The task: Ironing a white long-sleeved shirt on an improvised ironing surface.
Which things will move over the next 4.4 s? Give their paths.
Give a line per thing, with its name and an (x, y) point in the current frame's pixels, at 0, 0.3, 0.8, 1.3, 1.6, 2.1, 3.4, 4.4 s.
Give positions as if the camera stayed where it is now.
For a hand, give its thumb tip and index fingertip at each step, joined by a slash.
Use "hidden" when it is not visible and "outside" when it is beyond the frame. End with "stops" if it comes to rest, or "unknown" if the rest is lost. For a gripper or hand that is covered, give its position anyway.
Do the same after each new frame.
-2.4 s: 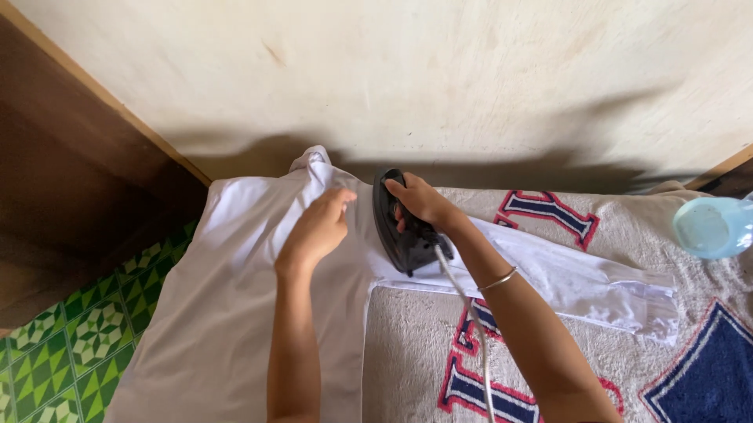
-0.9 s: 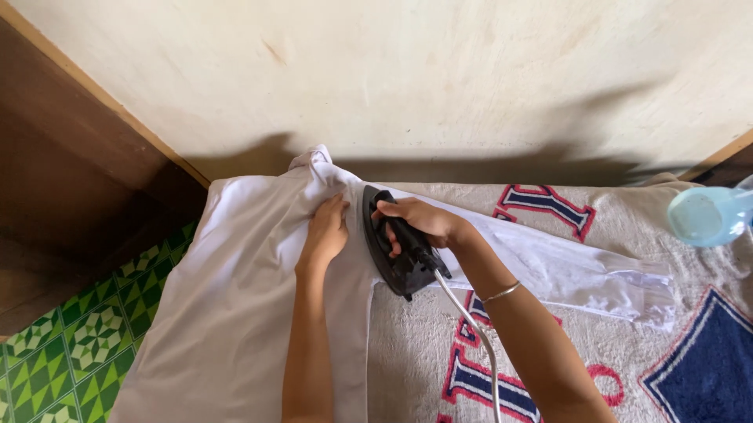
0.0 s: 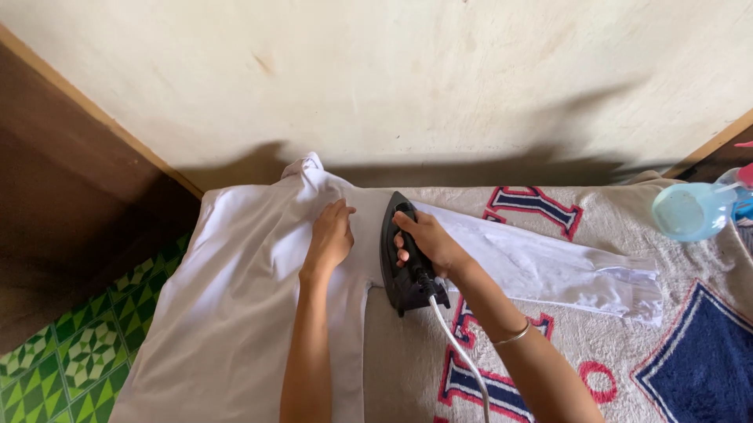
black clothes iron: (407, 258) (395, 241) (397, 263) (415, 258) (419, 254) (412, 256) (404, 273) (422, 270)
left hand: (343, 222)/(352, 210) (344, 227)/(356, 203) (358, 227)/(356, 208) (362, 228)/(356, 205) (364, 226)/(356, 204) (358, 223)/(350, 199) (389, 232)/(386, 229) (433, 233)/(420, 239)
right hand: (395, 212)/(394, 224) (387, 193)/(386, 209) (388, 216)/(388, 232) (412, 213)/(414, 230) (417, 208)/(418, 226) (405, 208)/(402, 224) (409, 227)/(401, 240) (533, 258)/(541, 240)

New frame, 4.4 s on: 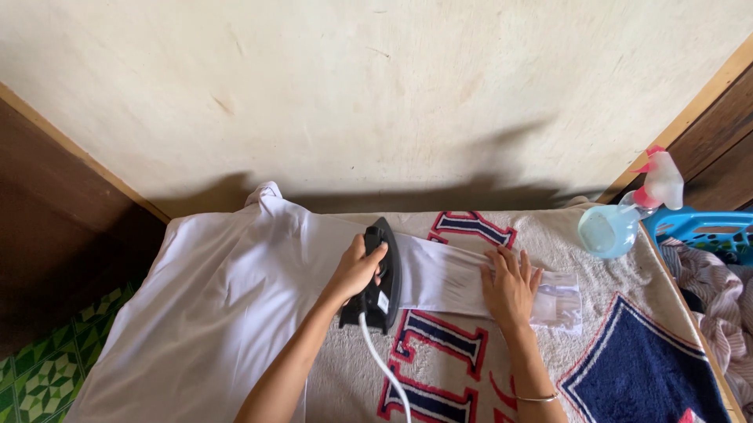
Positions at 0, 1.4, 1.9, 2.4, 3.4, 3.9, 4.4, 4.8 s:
black clothes iron: (376, 278) (410, 284) (394, 254) (382, 283) (363, 260) (352, 248) (348, 283) (355, 284)
left hand: (386, 245)/(376, 251) (420, 249)/(413, 258) (399, 212)/(389, 220) (389, 250)/(381, 256) (371, 228)/(360, 228) (351, 236)/(351, 213) (340, 270)/(345, 257) (349, 273)/(356, 257)
right hand: (482, 267)/(489, 251) (482, 266)/(489, 251) (482, 266)/(489, 251) (481, 265)/(489, 252) (482, 268)/(490, 253) (493, 266)/(499, 252) (576, 287)/(591, 283) (567, 303)/(570, 313)

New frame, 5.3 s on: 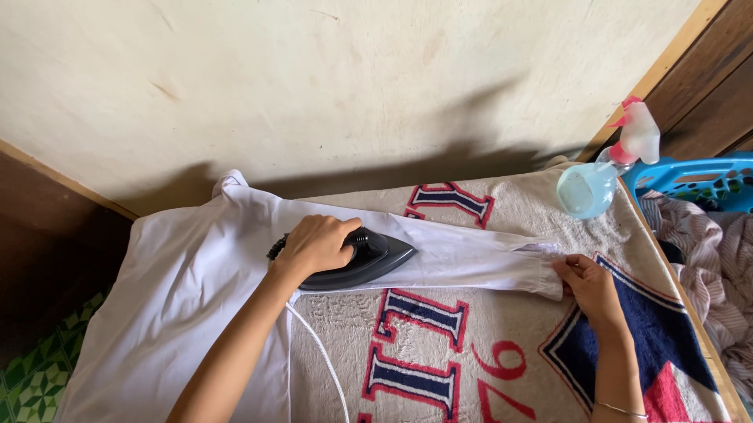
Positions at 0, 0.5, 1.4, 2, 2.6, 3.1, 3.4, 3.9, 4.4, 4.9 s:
black clothes iron: (351, 258) (369, 254) (407, 257) (434, 259) (457, 262) (470, 263) (475, 265) (440, 262) (359, 271) (425, 272)
left hand: (343, 248)/(351, 231) (362, 243)/(373, 225) (400, 245)/(415, 229) (428, 245)/(438, 234) (450, 246)/(460, 235) (463, 247)/(476, 236) (468, 251)/(481, 239) (431, 251)/(441, 244) (349, 262)/(361, 248) (415, 262)/(429, 251)
right hand: (558, 264)/(554, 264) (557, 266)/(552, 266) (557, 267)/(552, 267) (557, 265)/(552, 266) (561, 263)/(554, 263) (561, 262)/(555, 261) (561, 262)/(556, 261) (553, 292)/(562, 270) (557, 296)/(549, 290) (556, 296)/(547, 281)

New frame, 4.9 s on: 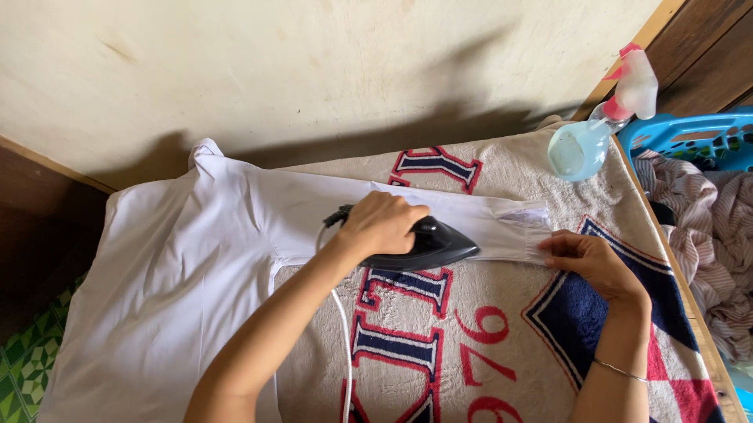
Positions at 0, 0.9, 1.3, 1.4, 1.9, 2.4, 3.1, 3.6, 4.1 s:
black clothes iron: (412, 243) (442, 243) (405, 236) (419, 235) (467, 241) (497, 240) (465, 253) (343, 254) (340, 254)
left hand: (401, 233)/(416, 221) (436, 224)/(445, 211) (399, 220)/(408, 205) (412, 219)/(422, 207) (461, 225)/(469, 214) (499, 222)/(505, 216) (461, 237)/(469, 229) (339, 238)/(339, 225) (355, 222)/(336, 229)
right hand: (548, 263)/(540, 249) (549, 268)/(539, 235) (550, 266)/(540, 232) (552, 266)/(543, 232) (563, 253)/(555, 231) (594, 230)/(589, 218) (609, 218)/(608, 212) (581, 211)/(583, 209) (408, 190)/(413, 186)

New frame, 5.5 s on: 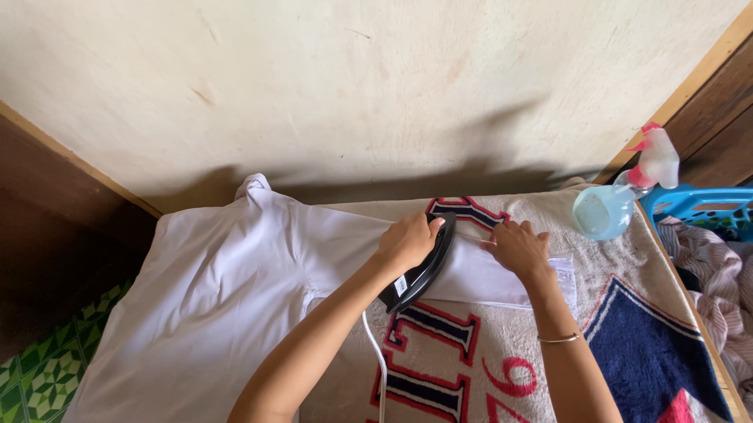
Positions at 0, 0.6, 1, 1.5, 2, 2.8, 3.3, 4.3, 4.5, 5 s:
black clothes iron: (420, 262) (434, 253) (433, 258) (422, 286) (466, 267) (420, 307) (388, 272) (482, 252) (453, 260) (439, 262)
white long-sleeved shirt: (265, 294) (265, 294) (264, 290) (267, 289) (267, 287) (265, 285) (267, 276) (270, 277) (270, 277) (267, 285)
left hand: (442, 220)/(421, 235) (457, 211)/(436, 222) (455, 216)/(432, 223) (449, 246)/(423, 256) (498, 228)/(472, 240) (452, 282)/(424, 280) (413, 248)/(386, 241) (521, 237)/(488, 228) (485, 245)/(456, 236) (467, 250)/(438, 239)
right hand: (482, 247)/(495, 240) (532, 260)/(550, 249) (531, 260)/(553, 255) (540, 257)/(560, 255) (549, 258)/(561, 252) (550, 262)/(560, 254) (554, 262)/(560, 256) (579, 252)/(574, 259) (553, 262)/(564, 264) (559, 271)/(567, 265)

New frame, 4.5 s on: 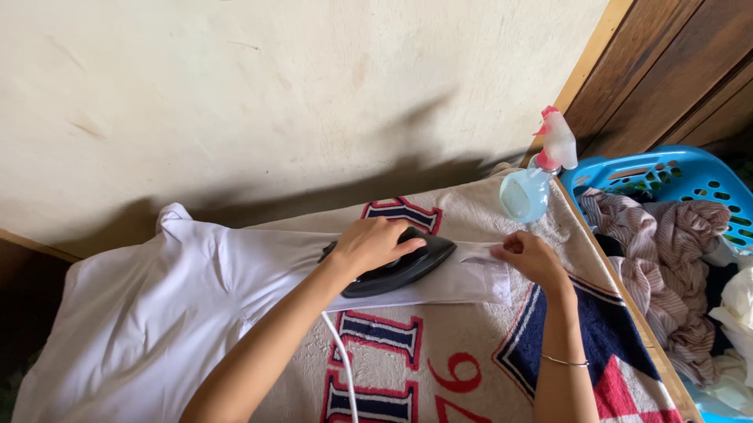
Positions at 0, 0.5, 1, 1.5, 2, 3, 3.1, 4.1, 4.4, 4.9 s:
black clothes iron: (394, 262) (382, 266) (426, 250) (340, 288) (316, 295) (318, 305) (313, 306) (269, 274) (262, 265) (284, 301)
white long-sleeved shirt: (202, 313) (202, 319) (203, 319) (193, 335) (215, 328) (233, 325) (234, 324) (245, 313) (249, 310) (254, 311)
left hand: (421, 243)/(395, 238) (405, 250)/(378, 243) (457, 232)/(428, 225) (362, 256)/(340, 258) (245, 238)/(249, 229) (233, 229)/(243, 228) (233, 230)/(243, 226) (218, 222)/(217, 217) (210, 229)/(186, 225) (202, 228)/(190, 229)
right hand: (494, 248)/(505, 248) (501, 256)/(509, 249) (503, 255)/(509, 249) (502, 254)/(510, 247) (368, 284)/(358, 282) (322, 256)/(308, 266) (310, 256)/(298, 270) (244, 224)/(239, 250) (237, 213)/(233, 239) (248, 260)/(256, 288)

